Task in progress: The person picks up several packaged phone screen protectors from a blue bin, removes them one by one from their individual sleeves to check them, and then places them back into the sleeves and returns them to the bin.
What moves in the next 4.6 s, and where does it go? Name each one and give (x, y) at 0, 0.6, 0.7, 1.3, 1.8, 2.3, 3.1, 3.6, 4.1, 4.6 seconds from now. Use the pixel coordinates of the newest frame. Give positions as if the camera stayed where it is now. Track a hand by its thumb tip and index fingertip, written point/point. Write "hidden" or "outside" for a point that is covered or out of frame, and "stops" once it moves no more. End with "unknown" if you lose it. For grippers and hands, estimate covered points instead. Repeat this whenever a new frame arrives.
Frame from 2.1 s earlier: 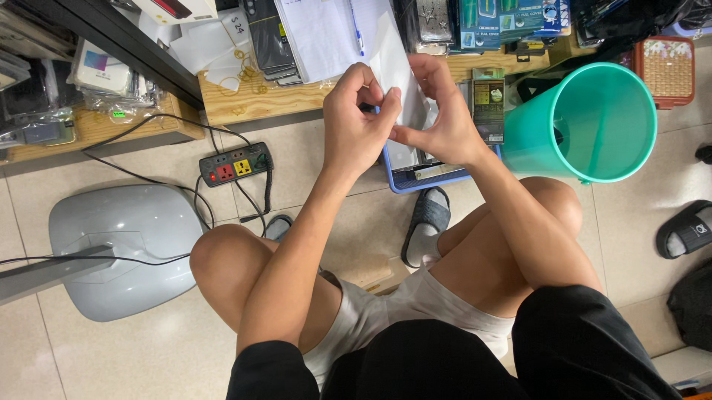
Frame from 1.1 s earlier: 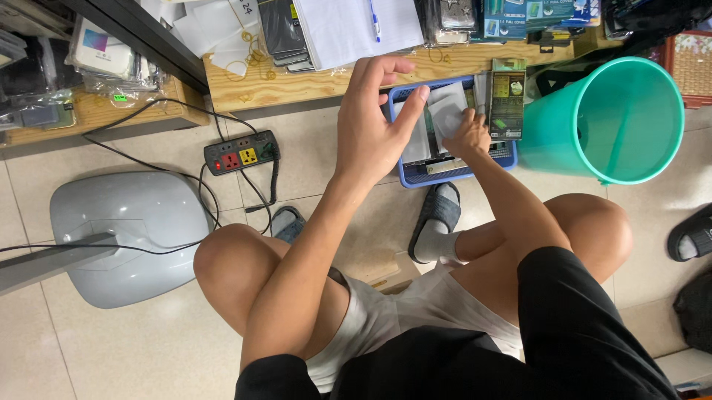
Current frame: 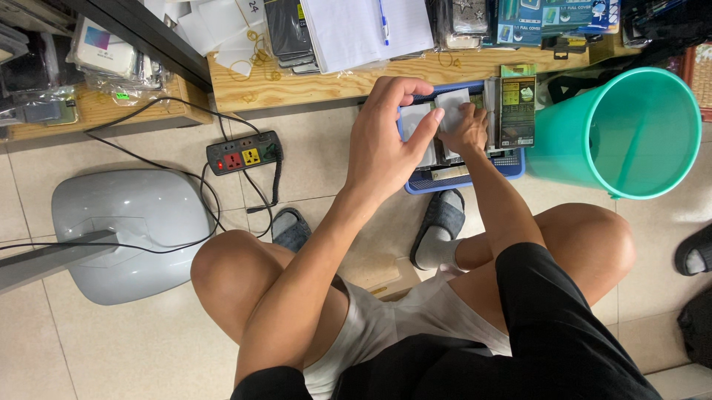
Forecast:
screen protector in white sleeve: (452, 117) (470, 135) stops
white translucent sleeve: (418, 133) (418, 133) (418, 133) (418, 138) (425, 108) hidden hidden hidden hidden (475, 222)
left hand: (439, 112)/(428, 91) (443, 112)/(433, 92) (442, 113)/(431, 95) (436, 119)/(429, 103) (436, 109)/(420, 83) (387, 68)/(393, 63) (420, 62)/(426, 92) (365, 24)/(397, 52) (389, 63)/(405, 102) (364, 48)/(354, 108)
right hand: (439, 134)/(462, 109) (441, 129)/(441, 127) (437, 131)/(438, 129) (432, 140)/(440, 139) (426, 86)/(428, 96) (432, 106)/(414, 105) (404, 139)/(402, 167) (410, 162)/(413, 188) (416, 149)/(419, 180) (405, 159)/(406, 182)

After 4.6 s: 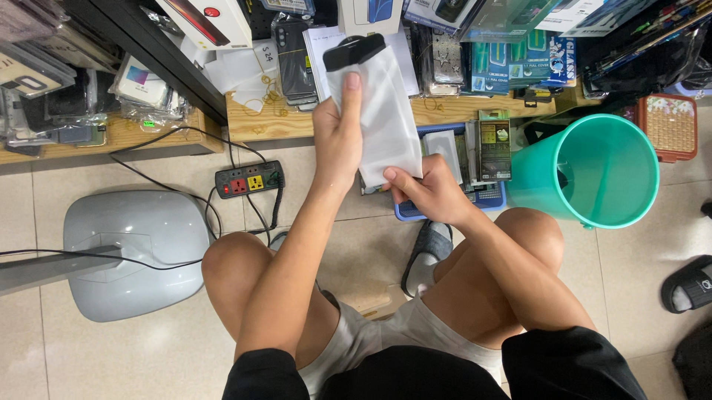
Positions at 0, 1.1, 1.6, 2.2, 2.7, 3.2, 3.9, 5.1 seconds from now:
white translucent sleeve: (380, 120) (435, 162) (441, 166) (454, 181) (424, 135) (401, 109) (404, 112) (396, 111)
black screen protector with gorilla print: (373, 102) (432, 138) (458, 134) (493, 118) (502, 98) (424, 131) (423, 136) (420, 135)
left hand: (353, 80)/(345, 126) (433, 135)/(398, 153) (435, 146)/(392, 156) (440, 163)/(437, 164) (407, 110)/(405, 126) (402, 93)/(397, 129) (409, 96)/(399, 133) (402, 93)/(396, 128)
right hand: (388, 172)/(389, 193) (463, 106)/(454, 128) (500, 93)/(491, 118) (515, 145)/(498, 88) (540, 100)/(519, 67) (460, 121)/(404, 120) (446, 124)/(395, 130) (456, 121)/(389, 127)

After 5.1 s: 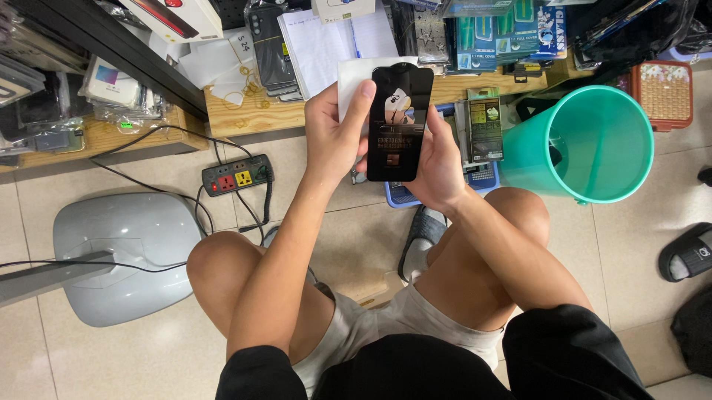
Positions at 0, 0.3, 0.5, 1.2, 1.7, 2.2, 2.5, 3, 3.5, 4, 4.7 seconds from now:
white translucent sleeve: (358, 102) (358, 100) (358, 100) (339, 101) (358, 107) (358, 112) (339, 107) (332, 108) (331, 108) (333, 107) (337, 96)
black screen protector with gorilla print: (398, 122) (399, 123) (400, 122) (378, 141) (400, 115) (378, 107) (363, 111) (363, 114) (363, 113) (367, 113) (360, 123)
left hand: (372, 80)/(371, 117) (371, 83)/(371, 119) (371, 83)/(372, 120) (343, 80)/(354, 112) (336, 79)/(336, 118) (351, 85)/(350, 121) (340, 75)/(348, 87) (341, 72)/(343, 73) (341, 71)/(344, 71) (333, 66)/(344, 69) (324, 78)/(343, 98)
right hand: (434, 106)/(366, 116) (434, 106)/(366, 119) (434, 107)/(367, 118) (409, 126)/(359, 137) (423, 123)/(390, 109) (372, 135)/(401, 81) (398, 123)/(390, 93) (396, 130)/(393, 98) (396, 130)/(393, 99) (397, 128)/(395, 97) (388, 138)/(382, 113)

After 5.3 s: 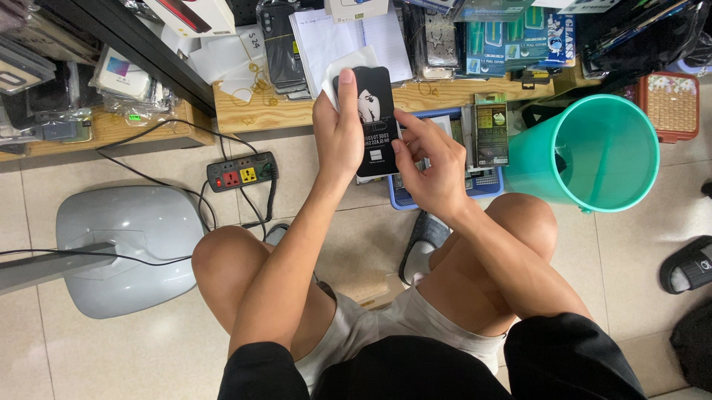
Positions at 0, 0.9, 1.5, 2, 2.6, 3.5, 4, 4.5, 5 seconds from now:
white translucent sleeve: (349, 94) (359, 91) (357, 84) (375, 99) (401, 110) (410, 177) (406, 163) (407, 161) (399, 151)
black screen protector with gorilla print: (372, 122) (386, 107) (388, 105) (413, 106) (516, 79) (486, 90) (457, 102) (451, 114) hidden
left hand: (345, 74)/(353, 105) (350, 67)/(367, 76) (355, 69)/(369, 71) (381, 84)/(381, 80) (409, 112)/(407, 117) (436, 158)/(430, 165) (432, 134)/(421, 149) (432, 139)/(424, 152) (419, 123)/(413, 137)
right hand: (400, 140)/(396, 115) (416, 128)/(420, 101) (416, 129)/(422, 104) (386, 140)/(442, 75) (545, 84)/(517, 55) (532, 89)/(489, 57) (505, 105)/(462, 75) (513, 113)/(516, 64) (456, 109)/(425, 107)

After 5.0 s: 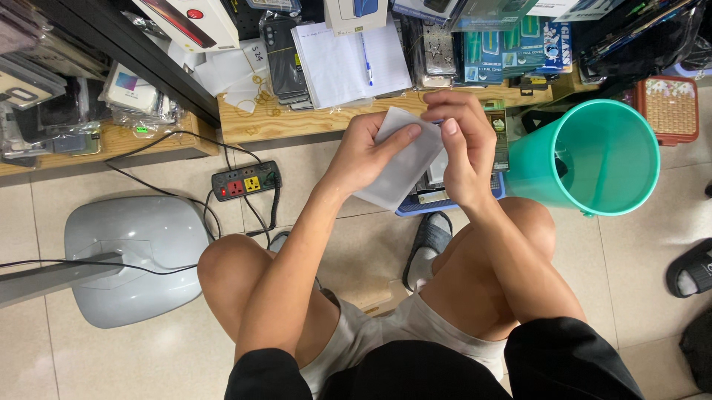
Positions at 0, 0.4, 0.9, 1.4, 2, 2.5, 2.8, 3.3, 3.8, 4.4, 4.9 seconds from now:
white translucent sleeve: (398, 159) (391, 137) (392, 131) (406, 130) (405, 129) (441, 146) (440, 146) hidden hidden hidden hidden
stack of white sleeved screen protectors: hidden hidden hidden hidden hidden hidden hidden (434, 138) (429, 144) (415, 145) (358, 101)
left hand: (418, 131)/(412, 145) (393, 104)/(396, 113) (357, 88)/(380, 99) (398, 112)/(389, 136) (392, 110)/(364, 75) (399, 119)/(389, 96) (405, 124)/(392, 101) (413, 124)/(399, 102) (419, 129)/(407, 104) (415, 134)/(402, 104) (401, 125)/(328, 67)
right hand: (452, 117)/(422, 116) (420, 130)/(421, 132) (416, 127)/(416, 137) (435, 113)/(434, 126) (398, 157)/(411, 125) (434, 160)/(449, 143) (432, 157)/(448, 142) (430, 157)/(457, 151) (416, 163)/(444, 155) (419, 161)/(430, 156) (369, 109)/(392, 118)

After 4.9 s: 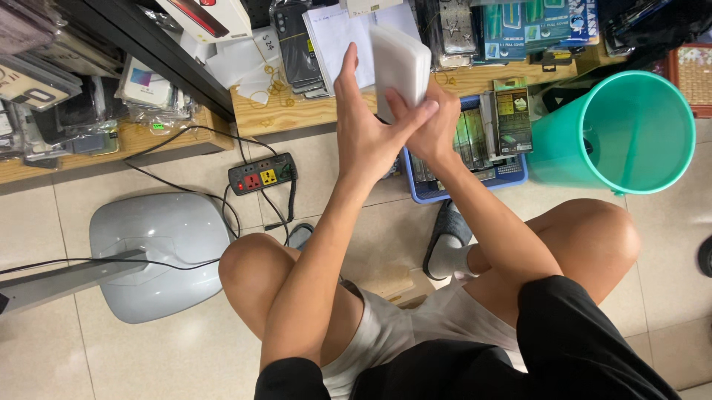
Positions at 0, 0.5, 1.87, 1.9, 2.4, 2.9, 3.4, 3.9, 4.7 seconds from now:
stack of white sleeved screen protectors: (399, 73) (383, 112) (393, 90) (395, 89) (435, 113) (426, 152) (442, 147) stops
green and black retail package: (512, 117) (512, 117) (512, 117) (512, 117) (512, 117) (512, 117) (516, 111) (488, 114) (455, 132)
left hand: (430, 105)/(350, 47) (390, 78)/(364, 56) (442, 102)/(333, 73) (444, 105)/(335, 75) (410, 90)/(358, 63) (430, 103)/(401, 79) (439, 104)/(427, 94) (443, 104)/(431, 95) (450, 108)/(438, 97)
right hand: (390, 92)/(413, 100) (401, 162)/(404, 94) (397, 155)/(408, 154) (400, 153)/(411, 156) (430, 137)/(429, 138) (429, 169)/(434, 169) (498, 143)/(532, 131) (477, 163)/(511, 135) (453, 160)/(467, 146)

